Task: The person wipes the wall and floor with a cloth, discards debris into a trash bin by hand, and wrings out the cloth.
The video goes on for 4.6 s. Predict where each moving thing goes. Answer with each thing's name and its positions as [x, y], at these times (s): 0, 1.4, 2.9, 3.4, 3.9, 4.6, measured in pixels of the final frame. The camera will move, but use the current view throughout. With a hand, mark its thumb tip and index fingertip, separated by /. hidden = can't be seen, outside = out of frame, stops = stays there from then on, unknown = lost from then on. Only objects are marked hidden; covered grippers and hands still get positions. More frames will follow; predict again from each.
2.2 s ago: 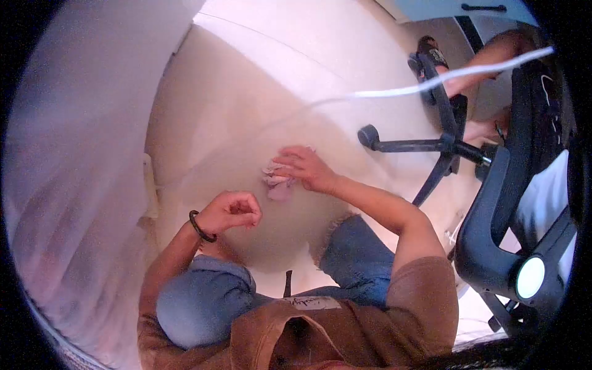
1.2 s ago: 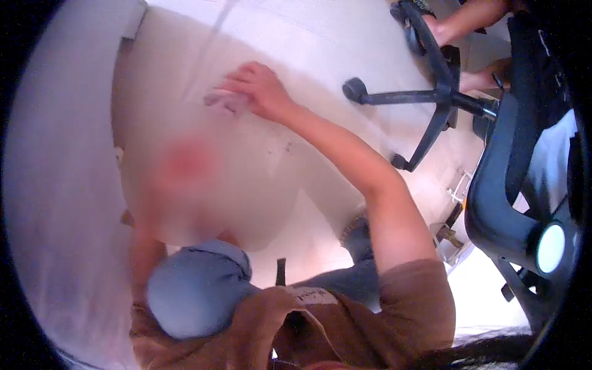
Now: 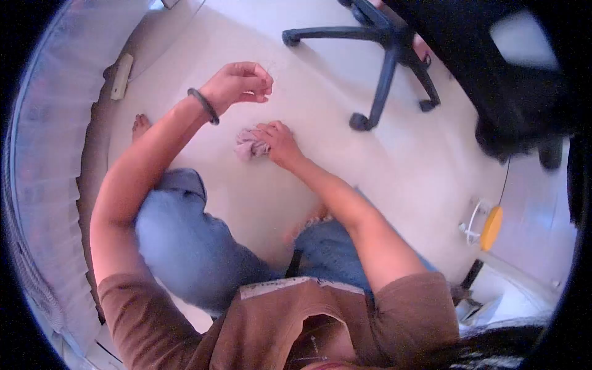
pink cloth: [252, 143] [295, 149] [279, 162] [262, 150] [314, 138] [271, 81]
left hand: [268, 82]/[264, 84] [212, 154]/[214, 155] [222, 163]/[222, 160] [208, 164]/[208, 165] stops
right hand: [264, 144]/[253, 133] [295, 167]/[308, 148] [312, 184]/[322, 153] [257, 176]/[260, 141] [311, 152]/[317, 131] [277, 90]/[277, 66]

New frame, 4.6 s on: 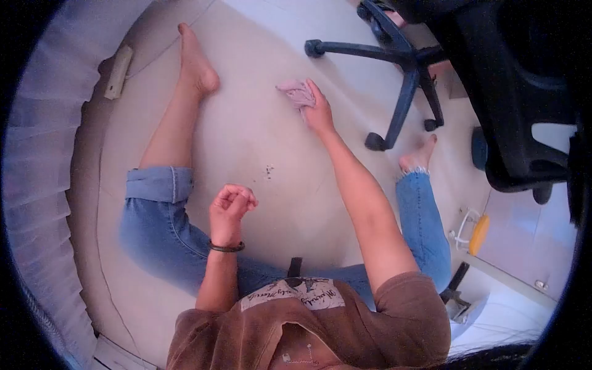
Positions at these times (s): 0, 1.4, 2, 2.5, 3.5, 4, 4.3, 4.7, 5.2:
pink cloth: [299, 95] [314, 173] [320, 192] stops
left hand: [244, 192]/[243, 193] [258, 197]/[260, 197] [321, 210]/[322, 211] [378, 213]/[381, 214] [365, 222]/[364, 222] [359, 221]/[357, 224] [360, 223]/[359, 225] [362, 221]/[362, 222] [359, 222]/[357, 225]
right hand: [304, 105]/[306, 80] [317, 183]/[325, 164] [440, 185]/[442, 180] [432, 198]/[431, 189] [429, 214]/[430, 210] [450, 235]/[449, 232] [455, 246]/[447, 246] [442, 267]/[440, 260] [420, 315]/[417, 307]

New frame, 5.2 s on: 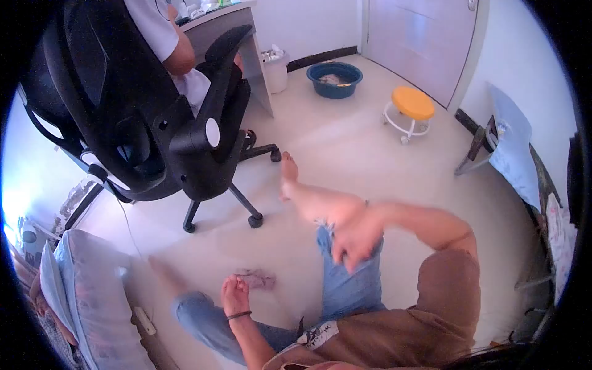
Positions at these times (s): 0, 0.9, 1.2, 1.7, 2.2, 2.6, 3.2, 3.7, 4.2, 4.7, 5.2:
white trash bin with blue rim: [275, 71] [275, 71] [275, 71] [275, 71] [275, 71] [275, 71] [311, 108] [314, 116] [312, 164] [312, 179] [312, 179]
left hand: [233, 278]/[232, 281] [233, 280]/[231, 280] [236, 276]/[234, 279] [238, 272]/[238, 274] [240, 268]/[240, 269] [244, 260]/[244, 261] [253, 242]/[252, 242] [251, 241]/[250, 242] [274, 194]/[274, 195] [304, 173]/[304, 172] [296, 163]/[300, 156]
right hand: [350, 265]/[342, 263] [325, 185]/[326, 185] [318, 186]/[319, 188] [314, 186]/[317, 191] [316, 176]/[317, 177] [341, 127]/[344, 132] [329, 100]/[331, 109] [331, 108]/[331, 107] [345, 143]/[342, 146] [346, 147]/[350, 140] [354, 147]/[358, 140]

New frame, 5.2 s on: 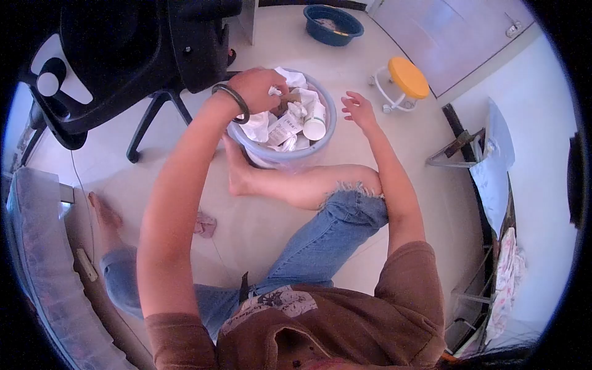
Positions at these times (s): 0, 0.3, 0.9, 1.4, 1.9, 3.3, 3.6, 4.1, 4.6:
pink cloth: [204, 224] [204, 224] [204, 224] [204, 224] [204, 224] [204, 224] [204, 224] [192, 221] [224, 194]
left hand: [275, 100]/[282, 92] [282, 98]/[286, 75] [263, 92]/[271, 77] [184, 165]/[183, 142] [161, 217]/[165, 215] [161, 247]/[167, 245] [164, 248]/[169, 246] [157, 259]/[159, 256] [158, 261]/[160, 260]
right hand: [342, 99]/[347, 94] [345, 96]/[349, 90] [292, 94]/[287, 87] [325, 71]/[321, 66] [258, 81]/[255, 72] [311, 69]/[315, 65] [300, 70]/[292, 43] [191, 236]/[174, 222] [196, 204]/[196, 188]

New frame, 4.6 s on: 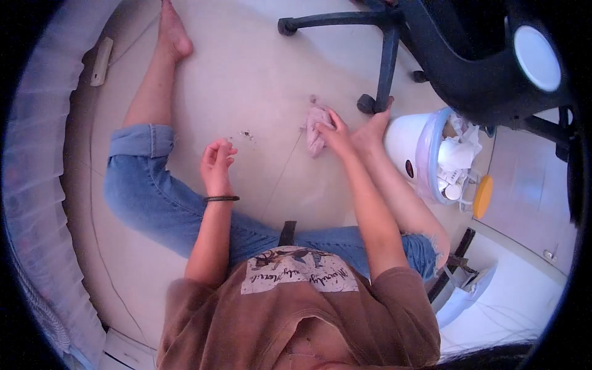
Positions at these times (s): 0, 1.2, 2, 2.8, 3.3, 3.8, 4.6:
pink cloth: [318, 128] [317, 125] [305, 126] [309, 140] [312, 132] [311, 132] [316, 136]
left hand: [224, 142]/[224, 141] [288, 143]/[284, 134] [288, 143]/[286, 144] [477, 224]/[477, 220] [496, 192]/[495, 186] [494, 171]/[495, 171] [252, 134]/[248, 132]
right hand: [316, 126]/[325, 109] [326, 129]/[321, 107] [305, 131]/[320, 106] [325, 142]/[341, 126] [331, 151]/[349, 134] [327, 148]/[346, 132] [323, 145]/[332, 130]

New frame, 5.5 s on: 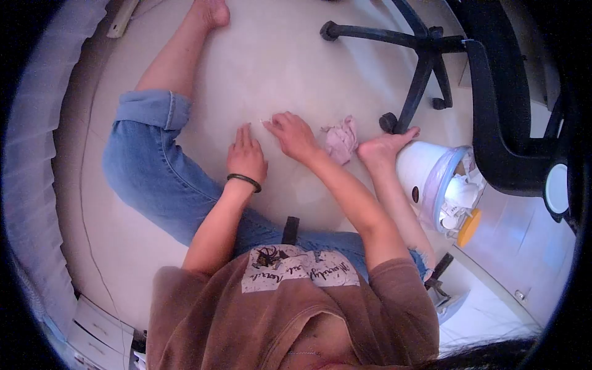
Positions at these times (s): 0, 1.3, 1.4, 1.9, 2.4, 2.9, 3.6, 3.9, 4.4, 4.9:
small clump of dark debris: [271, 128] [271, 128] [271, 128] [272, 132] [271, 133] [309, 140] [378, 156] [410, 165] [470, 211] hidden
left hand: [258, 154]/[251, 138] [271, 175]/[259, 153] [271, 175]/[258, 152] [273, 175]/[259, 153] [274, 176]/[259, 150] [273, 178]/[261, 150] [270, 179]/[258, 158] [272, 178]/[260, 157] [270, 177]/[263, 161] [272, 178]/[265, 162]
right hand: [281, 134]/[268, 123] [281, 135]/[278, 129] [280, 137]/[277, 131] [284, 138]/[282, 131] [276, 136]/[276, 131] [274, 143]/[275, 139] [274, 135]/[276, 132] [416, 169]/[417, 165] [470, 218]/[471, 215] [469, 218]/[469, 217]

